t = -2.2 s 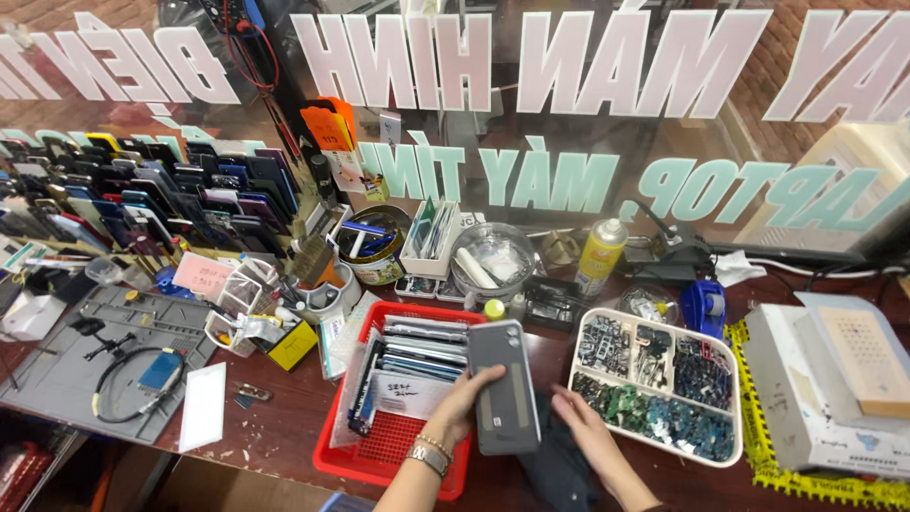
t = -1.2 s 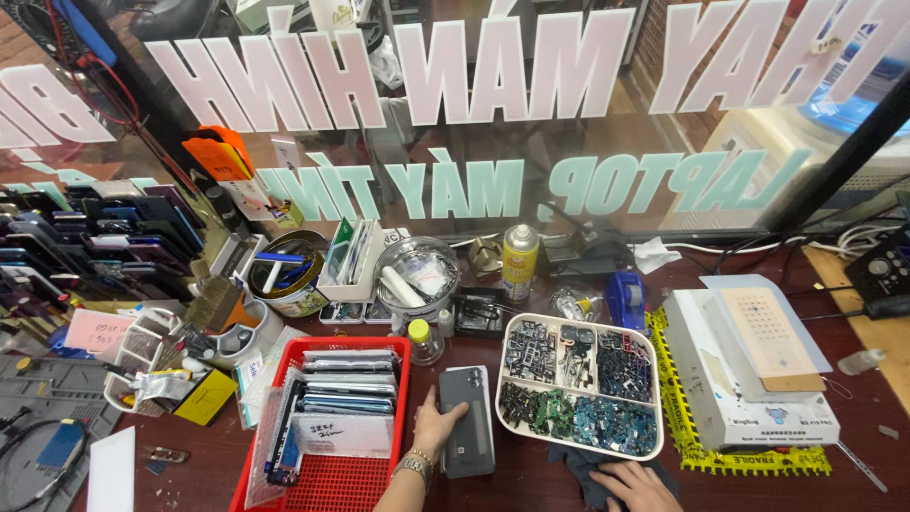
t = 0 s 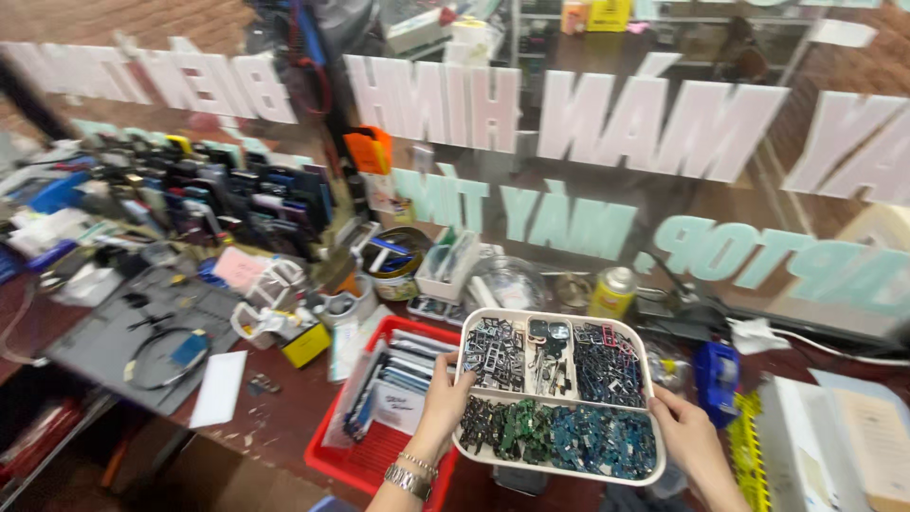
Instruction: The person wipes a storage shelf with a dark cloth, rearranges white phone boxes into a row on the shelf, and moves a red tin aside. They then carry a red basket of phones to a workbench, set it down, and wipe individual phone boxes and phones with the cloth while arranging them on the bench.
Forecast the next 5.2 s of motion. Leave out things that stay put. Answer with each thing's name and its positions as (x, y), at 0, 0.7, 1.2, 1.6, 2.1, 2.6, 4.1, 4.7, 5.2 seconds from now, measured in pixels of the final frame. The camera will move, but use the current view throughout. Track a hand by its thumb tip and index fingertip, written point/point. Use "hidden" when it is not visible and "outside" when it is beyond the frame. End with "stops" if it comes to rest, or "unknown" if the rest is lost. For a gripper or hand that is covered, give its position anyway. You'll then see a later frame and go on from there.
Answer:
white divided tray of phone parts: (556, 395) outside outside hidden hidden hidden hidden hidden hidden
left hand: (474, 374)/(463, 358) outside outside unknown
right hand: (650, 400)/(649, 384) (229, 412)/(229, 399) outside outside unknown

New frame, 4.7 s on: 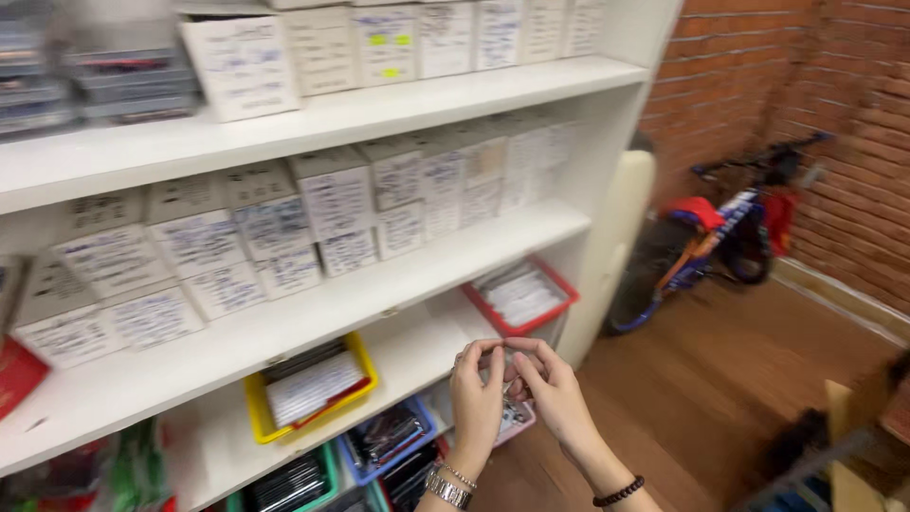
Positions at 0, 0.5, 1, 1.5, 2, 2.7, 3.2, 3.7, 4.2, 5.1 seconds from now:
left hand: (499, 350)/(499, 346) (858, 472)/(864, 473) unknown
right hand: (520, 361)/(507, 346) (897, 502)/(867, 478) unknown

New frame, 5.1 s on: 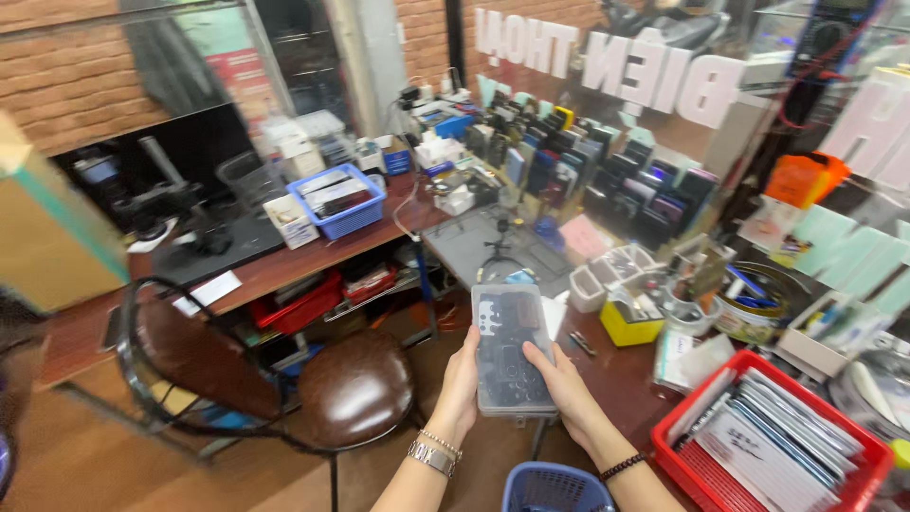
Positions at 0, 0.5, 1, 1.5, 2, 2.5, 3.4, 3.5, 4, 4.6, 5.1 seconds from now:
clear plastic case with dark contents: (512, 350) (279, 410) outside outside hidden hidden hidden hidden hidden hidden hidden
left hand: (473, 329)/(501, 335) (229, 412)/(273, 401) outside outside unknown
right hand: (529, 347)/(522, 342) (296, 391)/(301, 387) outside outside unknown

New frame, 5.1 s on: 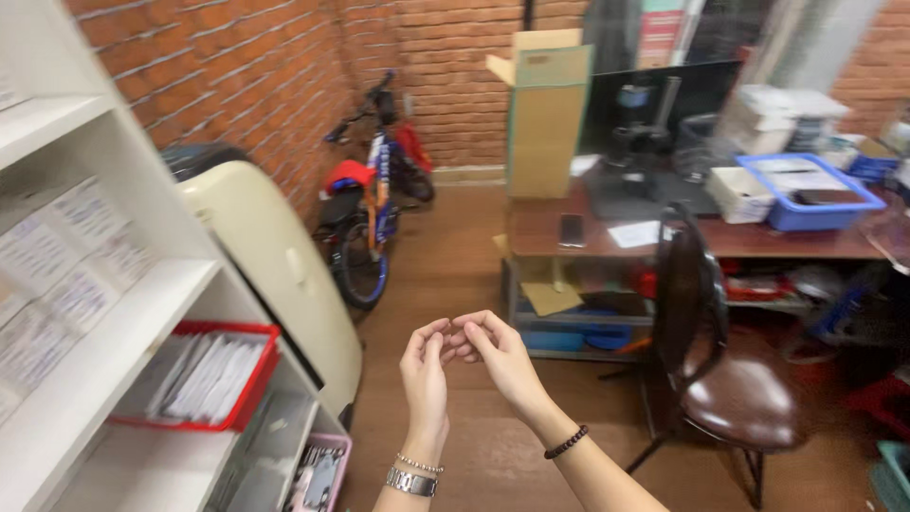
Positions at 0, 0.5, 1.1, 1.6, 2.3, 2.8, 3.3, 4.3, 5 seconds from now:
left hand: (435, 330)/(447, 322) (759, 393)/(777, 393) outside outside unknown
right hand: (470, 324)/(456, 325) (837, 419)/(807, 402) outside unknown

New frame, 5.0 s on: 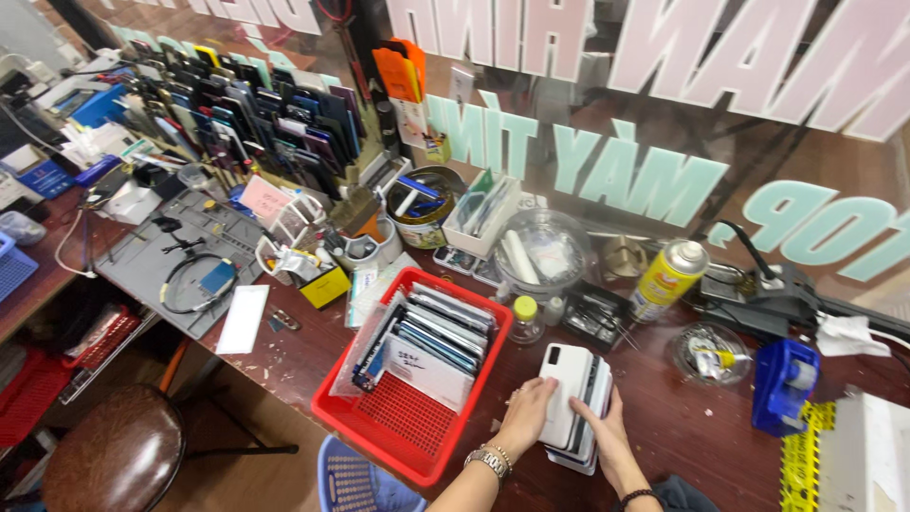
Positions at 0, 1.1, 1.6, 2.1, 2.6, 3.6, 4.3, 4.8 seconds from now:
stack of phone back covers, grey and white outer ones: (574, 402) (528, 406) stops
flat bubble-wrap packet with handwritten label: (428, 374) (415, 364) (626, 390) (625, 413) (613, 422) stops
stack of white and blue phone back covers: (439, 341) (439, 341) (439, 341) (439, 341) (408, 358) (402, 350) (490, 389) (638, 447)
left hand: (556, 375)/(561, 380) (425, 358)/(445, 354) (533, 401)/(535, 371) (484, 359)/(488, 350) (396, 365)/(410, 328) (406, 348)/(407, 355) (479, 355)/(507, 361) (575, 424)/(559, 388)
right hand: (566, 390)/(609, 371) (450, 383)/(460, 343) (633, 423)/(649, 413) (602, 386)/(638, 358) (430, 392)/(440, 338) (436, 380)/(432, 339) (501, 386)/(509, 369) (631, 432)/(667, 427)

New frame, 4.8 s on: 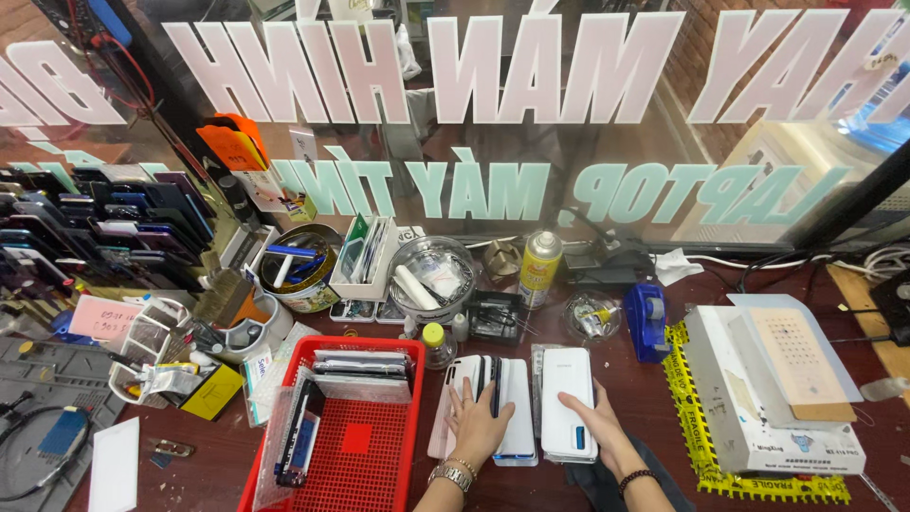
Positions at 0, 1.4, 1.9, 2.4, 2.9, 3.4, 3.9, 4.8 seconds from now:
stack of white and blue phone back covers: (567, 402) (537, 411) stops
bundle of bubble-wrapped phone covers: (363, 373) (353, 391) (349, 391) (343, 397) (364, 392) (504, 391) (609, 407) (584, 418)
stack of phone frames with clear wrap: (290, 435) (290, 435) (290, 435) (290, 435) (290, 435) (290, 435) (290, 435) (314, 448)
left hand: (515, 407)/(492, 382) (348, 388)/(355, 385) (342, 377)/(359, 379) (345, 371)/(364, 373) (329, 385)/(338, 388) (480, 362)/(478, 348) (549, 400)/(543, 393) (347, 484)/(295, 428)
right hand: (558, 393)/(584, 378) (385, 412)/(384, 393) (378, 409)/(379, 393) (366, 437)/(372, 372) (373, 416)/(390, 379) (514, 393)/(512, 390) (604, 400)/(606, 397) (406, 397)/(404, 380)

